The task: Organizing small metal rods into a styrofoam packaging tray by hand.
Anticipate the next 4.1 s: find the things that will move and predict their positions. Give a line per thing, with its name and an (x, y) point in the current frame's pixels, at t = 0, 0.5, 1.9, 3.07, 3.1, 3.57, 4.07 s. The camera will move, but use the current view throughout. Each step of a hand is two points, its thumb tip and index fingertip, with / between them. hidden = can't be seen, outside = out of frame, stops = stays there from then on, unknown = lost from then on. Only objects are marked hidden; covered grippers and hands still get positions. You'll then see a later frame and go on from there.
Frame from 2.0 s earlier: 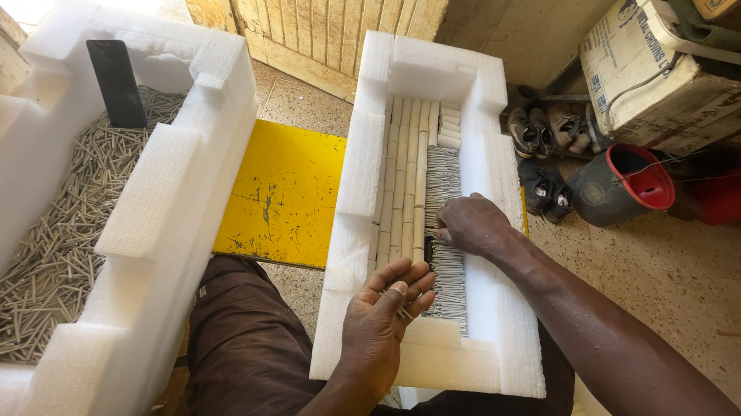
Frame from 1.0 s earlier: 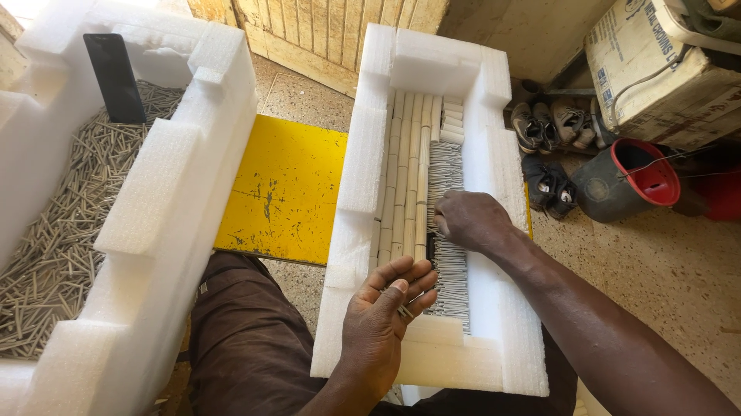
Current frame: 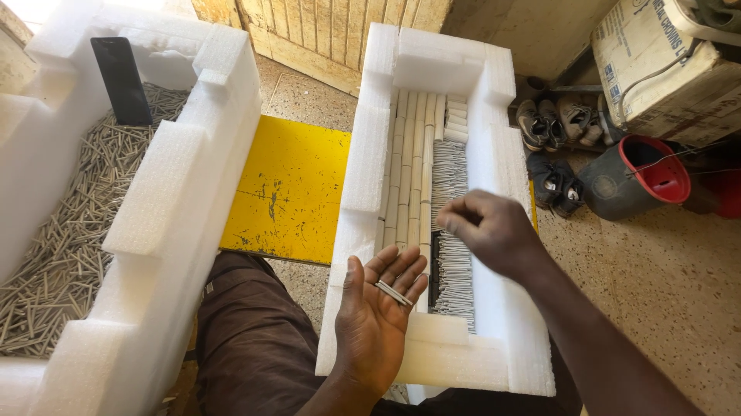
few thin metal rods: (395, 294) (402, 279) hidden hidden hidden hidden hidden
left hand: (347, 262)/(394, 248) (356, 267)/(401, 247) (359, 265)/(391, 240) (416, 277)/(425, 259) (424, 280)/(433, 263) (447, 231)/(452, 223) (445, 234)/(447, 227)
right hand: (446, 219)/(450, 221) (411, 291)/(410, 279) (464, 237)/(470, 247) (495, 188)/(494, 183) (506, 191)/(504, 185) (512, 264)/(516, 249) (502, 265)/(508, 258)

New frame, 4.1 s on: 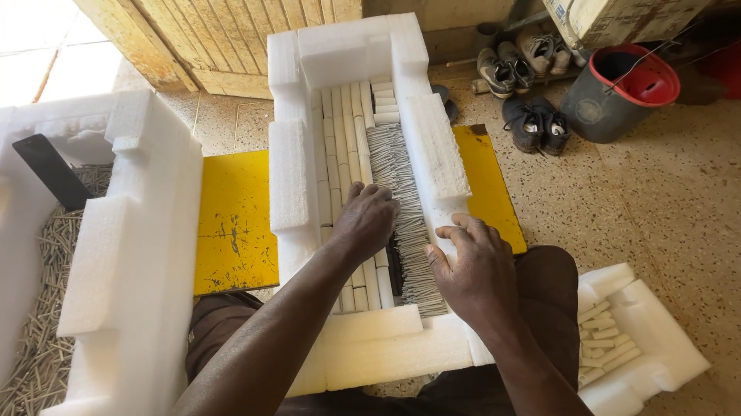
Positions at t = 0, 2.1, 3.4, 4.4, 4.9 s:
handful of thin metal rods: hidden hidden outside (226, 333) (307, 310)
left hand: (390, 225)/(392, 217) (70, 343)/(70, 288) outside (190, 279)/(206, 296) (283, 263)/(301, 274)
right hand: (430, 245)/(440, 235) (460, 255)/(472, 245) (454, 253)/(465, 242) (343, 334)/(341, 313) (350, 306)/(347, 295)

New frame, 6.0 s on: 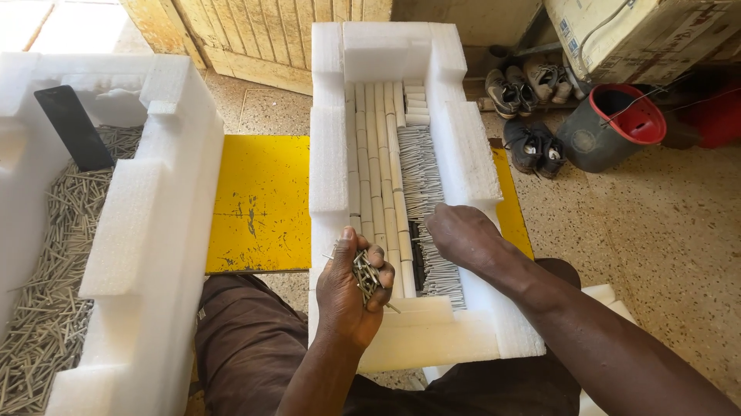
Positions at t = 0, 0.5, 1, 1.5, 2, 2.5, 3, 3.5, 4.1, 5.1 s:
handful of thin metal rods: (366, 275) (366, 274) (366, 264) (360, 263) (361, 263) (361, 262) (359, 260) (357, 261) (358, 262) (362, 257)
left hand: (341, 233)/(357, 245) (343, 232)/(357, 244) (334, 225)/(354, 234) (329, 224)/(348, 233) (331, 225)/(350, 235) (330, 224)/(351, 233) (325, 223)/(346, 232) (324, 223)/(345, 233) (326, 225)/(348, 234) (332, 224)/(352, 233)
right hand: (438, 226)/(443, 240) (433, 222)/(440, 238) (397, 298)/(397, 294) (448, 239)/(454, 243) (438, 224)/(441, 234) (412, 233)/(415, 240) (398, 290)/(395, 289) (445, 224)/(449, 232) (430, 229)/(435, 234) (379, 275)/(380, 261)

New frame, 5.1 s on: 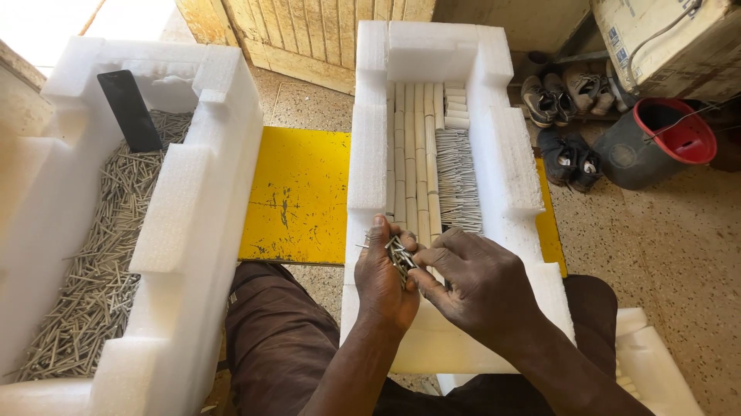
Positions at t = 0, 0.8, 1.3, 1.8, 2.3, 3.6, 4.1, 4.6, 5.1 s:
right hand: (420, 275)/(423, 262) (474, 227)/(475, 229) (467, 227)/(467, 227) (465, 226)/(471, 233) (419, 276)/(424, 281) (488, 228)/(481, 226) (470, 216)/(467, 219) (424, 263)/(425, 267) (466, 269)/(460, 267)

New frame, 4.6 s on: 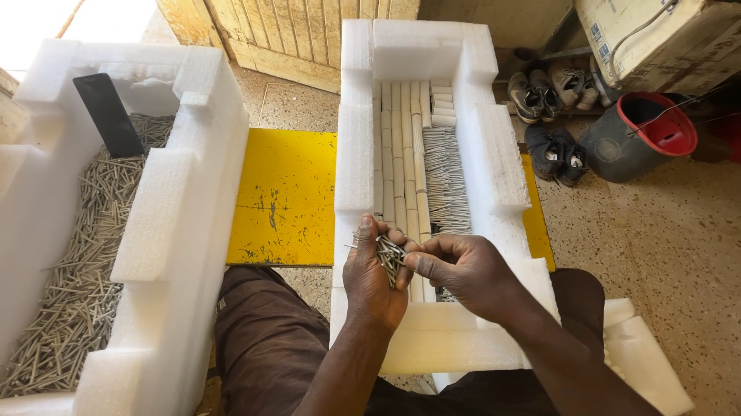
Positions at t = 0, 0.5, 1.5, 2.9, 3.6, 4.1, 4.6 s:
right hand: (413, 262)/(414, 265) (454, 267)/(448, 265) (449, 225)/(456, 228) (448, 233)/(456, 231) (449, 227)/(453, 231) (422, 254)/(419, 258) (397, 255)/(397, 243)

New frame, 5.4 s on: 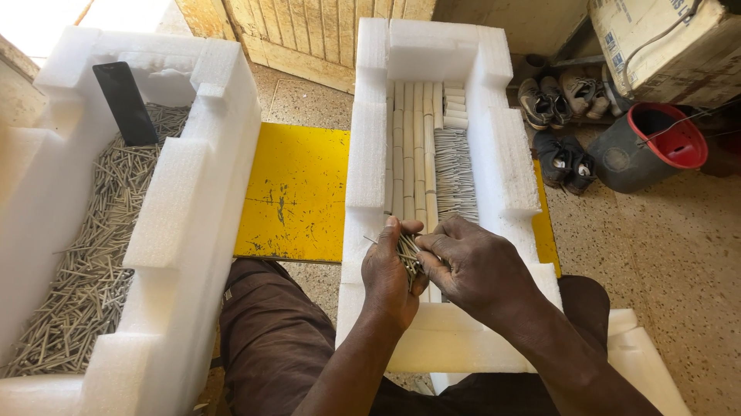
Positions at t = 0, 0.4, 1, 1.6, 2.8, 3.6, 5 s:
right hand: (422, 254)/(419, 250) (431, 241)/(429, 240) (483, 217)/(487, 228) (469, 222)/(468, 223) (434, 258)/(431, 249) (425, 255)/(422, 248) (427, 265)/(419, 243)

